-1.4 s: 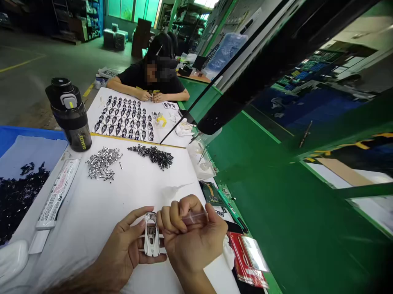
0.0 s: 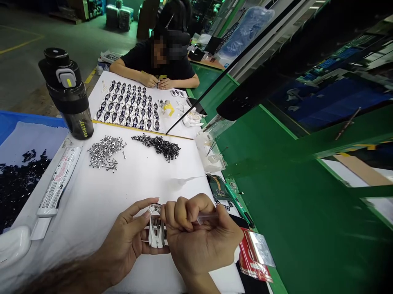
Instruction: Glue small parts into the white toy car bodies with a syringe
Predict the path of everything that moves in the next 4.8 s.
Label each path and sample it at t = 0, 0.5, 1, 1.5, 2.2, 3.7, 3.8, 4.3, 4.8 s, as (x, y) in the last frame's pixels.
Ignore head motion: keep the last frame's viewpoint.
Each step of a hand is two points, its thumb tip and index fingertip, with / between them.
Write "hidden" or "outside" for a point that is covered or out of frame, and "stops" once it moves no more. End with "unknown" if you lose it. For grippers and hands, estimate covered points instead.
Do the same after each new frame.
white toy car body: (156, 226) (156, 225) (156, 222) (156, 222) (156, 222) (156, 225) (156, 226) (156, 218) (137, 203)
clear glue syringe: (206, 219) (205, 228) (253, 195) (214, 218) (201, 221) (224, 191) stops
left hand: (156, 208)/(158, 200) (156, 208)/(158, 199) (154, 206)/(155, 197) (156, 208)/(156, 197) (157, 208)/(157, 197) (154, 208)/(157, 199) (156, 208)/(158, 200) (149, 209)/(159, 201) (134, 193)/(133, 183)
right hand: (223, 201)/(195, 224) (226, 208)/(188, 232) (271, 185)/(250, 184) (252, 204)/(213, 207) (217, 200)/(194, 218) (227, 184)/(216, 171) (168, 171)/(165, 159) (128, 140)/(131, 135) (155, 195)/(148, 191)

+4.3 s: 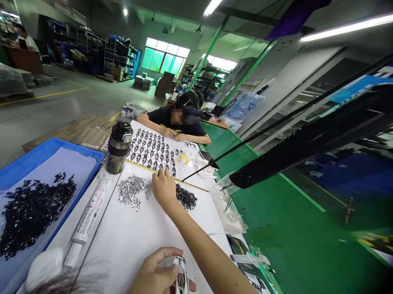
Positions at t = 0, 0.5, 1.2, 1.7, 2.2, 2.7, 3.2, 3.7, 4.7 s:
white toy car body: (181, 275) (164, 251) (166, 252) (168, 247) (182, 268) (193, 284) (187, 276) (183, 275) (188, 283)
small black plastic car part: hidden (186, 239) (169, 252) (170, 248) (184, 264) (193, 280) (188, 272) (185, 270) (191, 280)
left hand: (177, 260)/(180, 255) (165, 239)/(158, 228) (167, 245)/(159, 228) (167, 243)/(157, 229) (181, 274)/(176, 257) (181, 288)/(187, 283) (180, 275)/(177, 273) (179, 272)/(174, 268) (181, 283)/(180, 278)
right hand: (151, 182)/(154, 178) (186, 246)/(183, 239) (178, 271)/(173, 258) (184, 268)/(181, 249) (187, 269)/(191, 268) (199, 284)/(200, 265) (197, 277)/(204, 254) (194, 276)/(198, 252) (193, 284)/(206, 260)

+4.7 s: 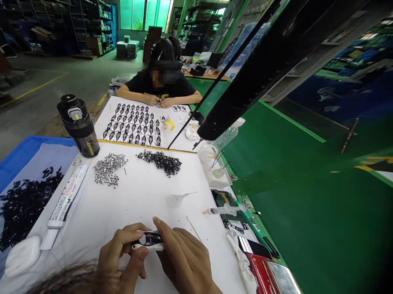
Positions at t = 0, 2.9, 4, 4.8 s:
white toy car body: hidden (147, 260) (145, 230) (146, 242)
left hand: (142, 243)/(144, 238) (166, 233)/(158, 231) (149, 213)/(156, 210) (150, 217)/(157, 225)

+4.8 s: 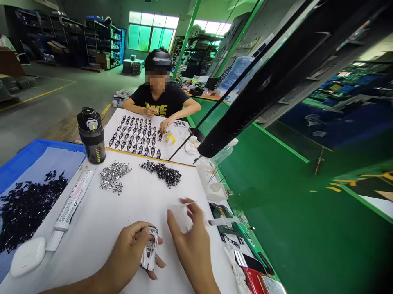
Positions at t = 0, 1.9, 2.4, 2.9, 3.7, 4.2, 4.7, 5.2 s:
white toy car body: (149, 248) (144, 235) (144, 235) (145, 237) (140, 240) (141, 241) (142, 242) (144, 241)
translucent squeeze bottle with thin nozzle: (178, 212) hidden hidden (205, 230) (175, 213) stops
thin metal needle tool: hidden hidden hidden hidden hidden hidden (222, 183) (179, 227)
left hand: (154, 223)/(159, 233) (159, 234)/(148, 216) (160, 234)/(149, 217) (151, 223)/(150, 218) (145, 224)/(148, 230) (146, 231)/(150, 240) (147, 231)/(151, 240) (149, 229)/(154, 239)

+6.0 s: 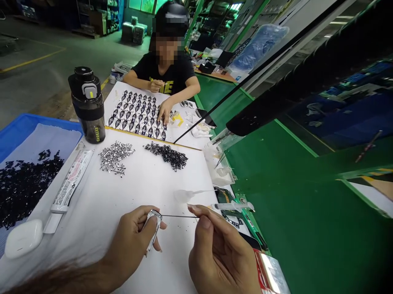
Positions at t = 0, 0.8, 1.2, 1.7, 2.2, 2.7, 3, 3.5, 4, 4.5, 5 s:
white toy car body: (153, 229) (155, 230) (163, 232) (163, 231) (162, 231) (162, 231) (162, 231) (162, 230) stops
clear glue syringe: (232, 206) (232, 206) (232, 206) (240, 211) (257, 236) (209, 225) (203, 222) (202, 223) (203, 225) (204, 227) (205, 229)
left hand: (159, 214)/(163, 218) (160, 213)/(163, 215) (160, 212)/(167, 211) (160, 212)/(162, 203) (161, 212)/(165, 205) (159, 212)/(168, 206) (160, 212)/(168, 206) (159, 211)/(167, 206) (160, 211)/(166, 206) (160, 210)/(165, 204) (160, 209)/(164, 202)

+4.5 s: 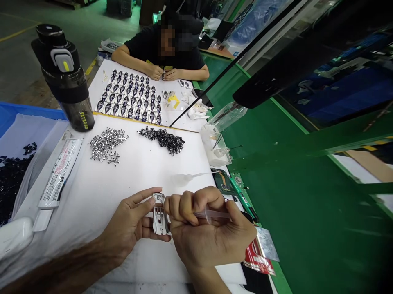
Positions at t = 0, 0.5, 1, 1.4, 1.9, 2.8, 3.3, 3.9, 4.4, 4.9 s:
clear glue syringe: (210, 216) (212, 219) (292, 212) (253, 225) (210, 211) (206, 210) (207, 211) (209, 212) (208, 212) (232, 187)
right hand: (233, 193)/(201, 213) (233, 196)/(198, 216) (313, 196)/(271, 196) (310, 214)/(253, 218) (232, 194)/(206, 205) (226, 192)/(203, 207) (229, 193)/(207, 208) (232, 193)/(207, 208) (228, 193)/(202, 208) (260, 180)/(268, 178)

